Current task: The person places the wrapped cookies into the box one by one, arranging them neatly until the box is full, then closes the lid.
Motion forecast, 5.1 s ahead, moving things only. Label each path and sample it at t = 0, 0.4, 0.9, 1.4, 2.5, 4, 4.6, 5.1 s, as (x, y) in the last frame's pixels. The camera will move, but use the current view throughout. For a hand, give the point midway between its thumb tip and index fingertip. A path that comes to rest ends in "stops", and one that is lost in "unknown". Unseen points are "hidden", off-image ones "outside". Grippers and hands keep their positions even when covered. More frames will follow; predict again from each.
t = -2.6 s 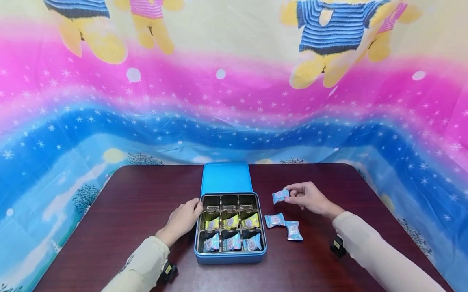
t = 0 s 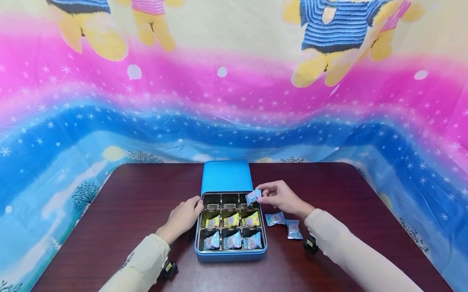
right hand: (260, 195) (256, 196) (253, 198) (252, 199) (256, 199) (274, 206) (278, 210) (281, 214)

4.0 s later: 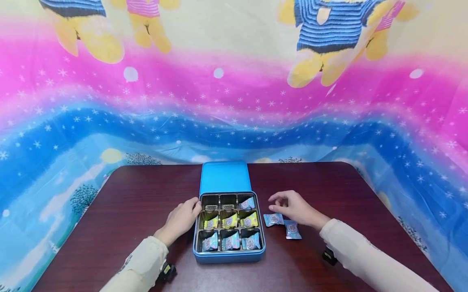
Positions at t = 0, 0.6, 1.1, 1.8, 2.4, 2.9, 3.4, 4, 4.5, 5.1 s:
blue wrapped cookie: (273, 219) (273, 219) (273, 219) (273, 218) (273, 218) (274, 219) (275, 218) (276, 216) (276, 213) (276, 207)
right hand: (272, 206) (277, 211) (280, 214) (280, 217) (280, 219) (282, 221) (282, 219) (283, 217) (283, 213) (283, 208)

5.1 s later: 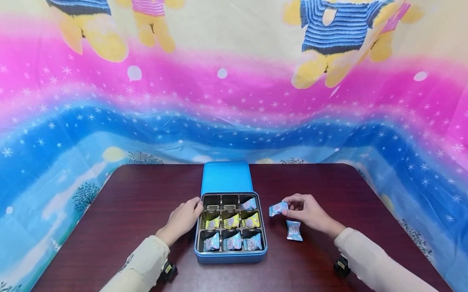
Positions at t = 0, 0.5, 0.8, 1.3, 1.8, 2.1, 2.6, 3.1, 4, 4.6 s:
blue wrapped cookie: (278, 208) (276, 205) (275, 203) (267, 202) (260, 199) (256, 197) (249, 197) (245, 198) (237, 199) (234, 202)
right hand: (285, 209) (283, 205) (282, 203) (274, 201) (267, 199) (263, 197) (256, 196) (250, 195) (241, 197) (239, 201)

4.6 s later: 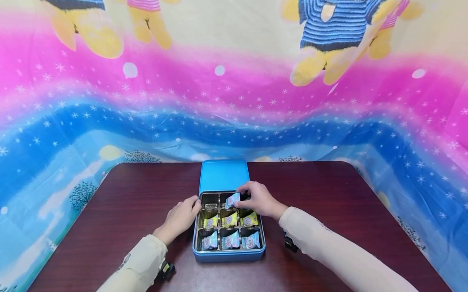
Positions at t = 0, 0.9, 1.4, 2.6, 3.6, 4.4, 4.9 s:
right hand: (237, 200) (233, 202) (234, 201) (253, 197) (272, 204) (286, 211) (295, 222)

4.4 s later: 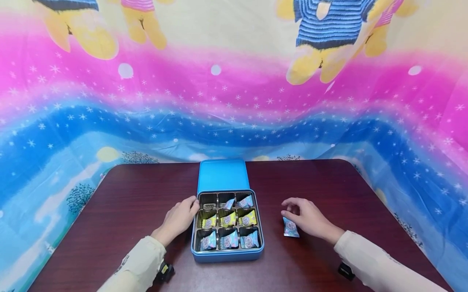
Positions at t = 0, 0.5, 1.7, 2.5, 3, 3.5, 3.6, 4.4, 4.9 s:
blue wrapped cookie: (290, 227) (290, 227) (286, 225) (285, 225) (284, 225) (285, 224) (286, 224) (285, 221) (283, 218)
right hand: (285, 210) (294, 221) (292, 230) (293, 226) (293, 225) (294, 226) (294, 226) (293, 225) (292, 221)

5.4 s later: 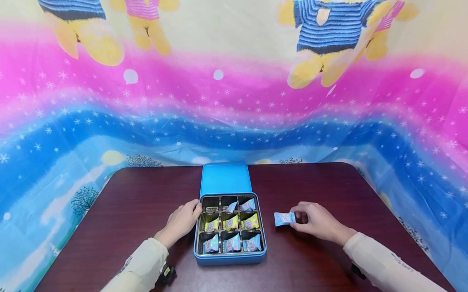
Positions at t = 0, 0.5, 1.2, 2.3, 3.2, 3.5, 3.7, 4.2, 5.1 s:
blue wrapped cookie: (284, 218) (281, 215) (276, 209) (262, 204) (252, 201) (249, 201) (247, 202) (241, 200) (232, 202)
right hand: (292, 221) (289, 217) (283, 213) (270, 207) (259, 203) (257, 202) (255, 203) (249, 201) (243, 206)

